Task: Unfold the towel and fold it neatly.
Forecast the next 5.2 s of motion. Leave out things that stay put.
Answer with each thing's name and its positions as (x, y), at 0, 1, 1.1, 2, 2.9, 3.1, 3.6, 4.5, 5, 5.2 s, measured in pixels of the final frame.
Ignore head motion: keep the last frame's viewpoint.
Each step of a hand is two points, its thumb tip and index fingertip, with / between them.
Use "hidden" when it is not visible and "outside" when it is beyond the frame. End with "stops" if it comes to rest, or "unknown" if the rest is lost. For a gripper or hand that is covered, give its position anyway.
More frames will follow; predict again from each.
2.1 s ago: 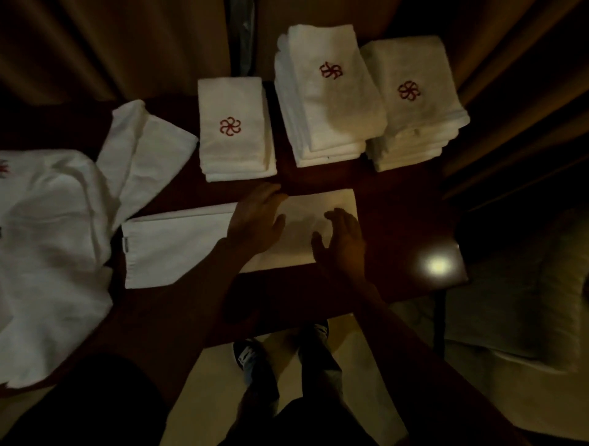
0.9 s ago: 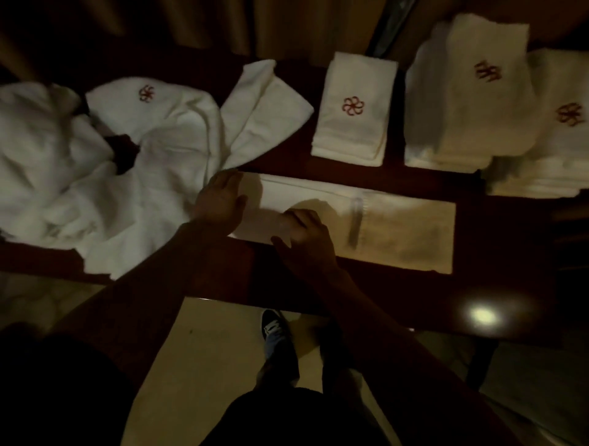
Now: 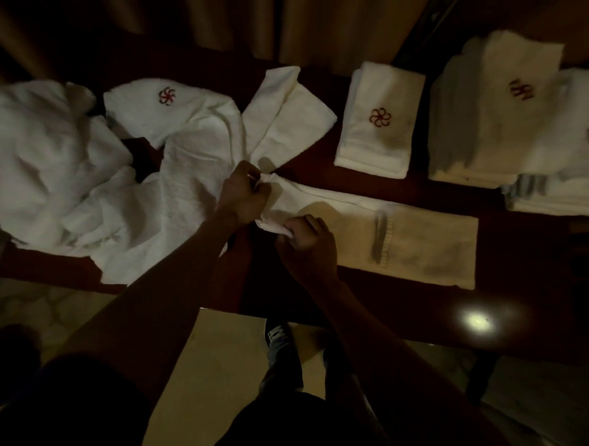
white hand towel with red flower logo: (364, 234) (447, 246) (446, 244) (426, 241) (400, 272) (398, 269) (397, 227) (402, 96) (388, 107) (392, 102)
left hand: (267, 183)/(258, 174) (489, 214)/(483, 202) (495, 219)/(483, 209) (431, 240)/(428, 209) (401, 261)/(368, 237) (391, 260)/(368, 241) (394, 214)/(365, 175) (393, 86)/(383, 53) (382, 96)/(368, 69) (387, 93)/(361, 63)
right hand: (289, 233)/(289, 234) (491, 260)/(487, 266) (492, 263)/(486, 269) (454, 264)/(477, 235) (429, 276)/(437, 279) (426, 275)/(434, 273) (436, 228)/(470, 202) (432, 83)/(445, 67) (418, 100)/(432, 81) (411, 101)/(438, 76)

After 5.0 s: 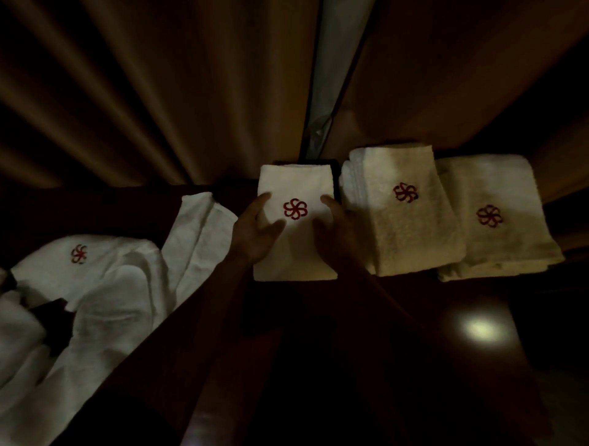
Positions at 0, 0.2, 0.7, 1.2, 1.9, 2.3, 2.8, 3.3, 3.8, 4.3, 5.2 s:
white hand towel with red flower logo: (106, 308) (106, 308) (106, 308) (106, 308) (106, 308) (134, 307) (141, 322) (213, 314) (307, 320) (339, 336) (373, 278)
left hand: (285, 218)/(268, 192) (286, 220)/(258, 192) (289, 238)/(271, 206) (193, 296)/(174, 265) outside outside (55, 435)/(60, 406) (203, 379)/(191, 393) (315, 375)/(313, 335) (284, 376)/(289, 361) (257, 307)/(278, 268)
right hand: (319, 216)/(329, 194) (310, 223)/(329, 195) (303, 236)/(332, 207) (221, 287)/(223, 250) outside/(114, 404) outside/(116, 406) (114, 421)/(113, 389) (260, 379)/(256, 364) (418, 382)/(416, 375) (500, 381)/(503, 386) outside

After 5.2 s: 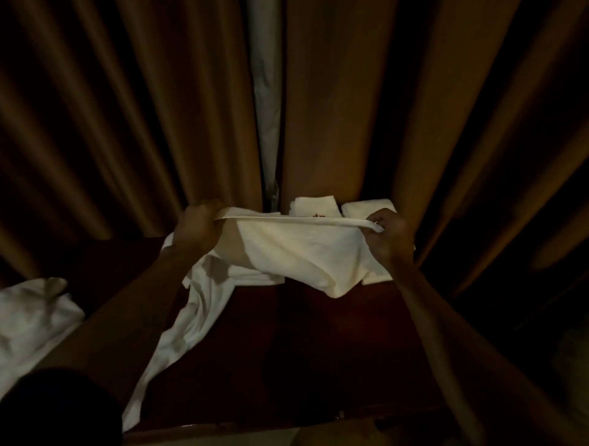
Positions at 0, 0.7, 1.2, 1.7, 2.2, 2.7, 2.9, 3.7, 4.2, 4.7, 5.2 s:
white hand towel with red flower logo: (290, 250) (297, 245) (286, 248) (289, 262) (288, 326) (284, 354) (288, 359) (311, 350) (322, 341) stops
left hand: (215, 218)/(225, 208) (217, 223)/(221, 219) (182, 228)/(186, 215) (182, 227)/(182, 225) (208, 341)/(208, 342) (220, 396)/(212, 393) (233, 369)/(226, 364) (311, 328)/(302, 332) (324, 317)/(322, 298) (326, 333)/(326, 306) (313, 315)/(313, 294)
right hand: (361, 227)/(366, 224) (383, 191)/(385, 188) (395, 203)/(400, 199) (390, 224)/(396, 223) (385, 340)/(389, 341) (374, 402)/(378, 380) (360, 366)/(373, 361) (378, 354)/(396, 341) (362, 324)/(365, 309) (373, 310)/(387, 298) (373, 316)/(386, 295)

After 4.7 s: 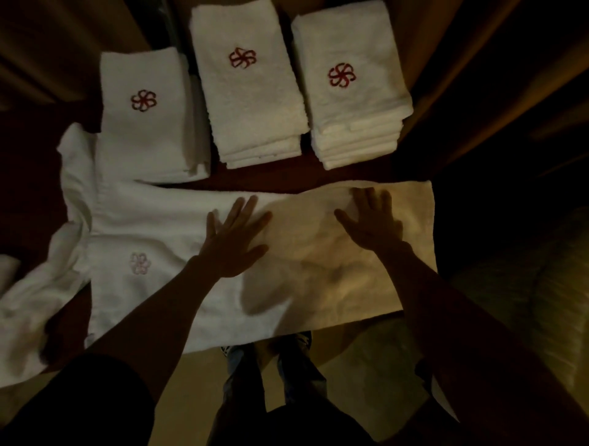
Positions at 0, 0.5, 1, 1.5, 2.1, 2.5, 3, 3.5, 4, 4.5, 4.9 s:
white hand towel with red flower logo: (262, 262) (262, 262) (263, 275) (270, 280) (271, 267) (269, 260) (266, 258) (266, 256) (266, 256) (266, 256) (258, 254)
left hand: (269, 245)/(269, 209) (251, 223)/(250, 193) (233, 226)/(220, 230) (221, 261)/(208, 234) (208, 246)/(188, 218) (205, 247)/(173, 213) (185, 234)/(156, 200) (125, 244)/(99, 217) (113, 236)/(84, 206) (57, 199)/(34, 176) (24, 205)/(28, 202)
right hand: (335, 210)/(357, 187) (335, 217)/(356, 185) (311, 234)/(323, 201) (306, 240)/(329, 201) (292, 243)/(320, 204) (275, 234)/(304, 192) (259, 219)/(286, 177) (234, 229)/(256, 195) (180, 242)/(201, 196) (168, 229)/(187, 197) (143, 244)/(158, 219)

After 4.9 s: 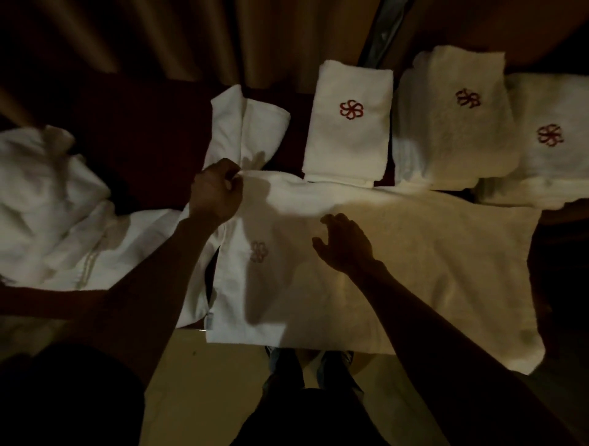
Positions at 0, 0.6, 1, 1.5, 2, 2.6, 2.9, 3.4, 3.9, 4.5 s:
white hand towel with red flower logo: (373, 269) (380, 275) (379, 282) (376, 273) (376, 273) (376, 273) (376, 273) (376, 273) (381, 274) (410, 282)
left hand: (238, 176)/(238, 173) (228, 259)/(232, 255) (222, 280)/(226, 273) (241, 283)/(233, 245) (237, 272)/(233, 239) (289, 253)/(284, 233) (363, 255)/(359, 233) (423, 226)/(417, 197) (420, 206)/(411, 206) (436, 217)/(431, 215)
right hand: (313, 236)/(325, 216) (307, 273)/(323, 240) (307, 285)/(334, 247) (328, 284)/(340, 265) (327, 289)/(340, 261) (369, 275)/(380, 257) (440, 286)/(454, 270) (515, 250)/(522, 246) (519, 223)/(517, 226) (555, 246)/(558, 240)

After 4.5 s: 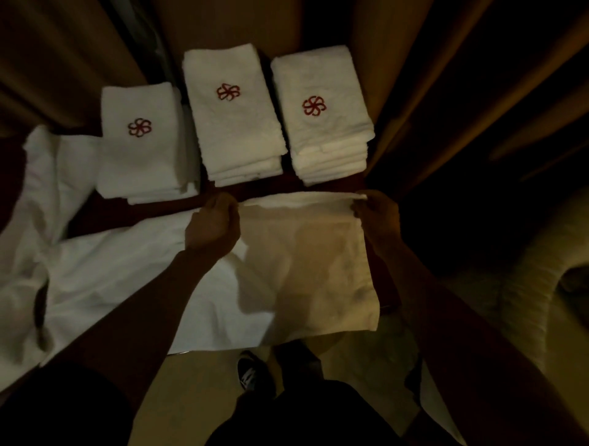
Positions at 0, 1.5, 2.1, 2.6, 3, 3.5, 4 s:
white hand towel with red flower logo: (221, 276) (228, 264) (228, 264) (228, 265) (221, 270) (226, 268) (226, 268)
left hand: (232, 207)/(231, 206) (260, 252)/(239, 214) (172, 268)/(167, 247) (123, 288)/(113, 262) (84, 280)/(81, 271) (131, 298)/(109, 264) (114, 324)/(101, 289)
right hand: (355, 202)/(355, 197) (317, 241)/(336, 203) (272, 244)/(272, 230) (275, 242)/(275, 237) (274, 241)/(274, 240) (228, 288)/(243, 241) (211, 296)/(215, 259)

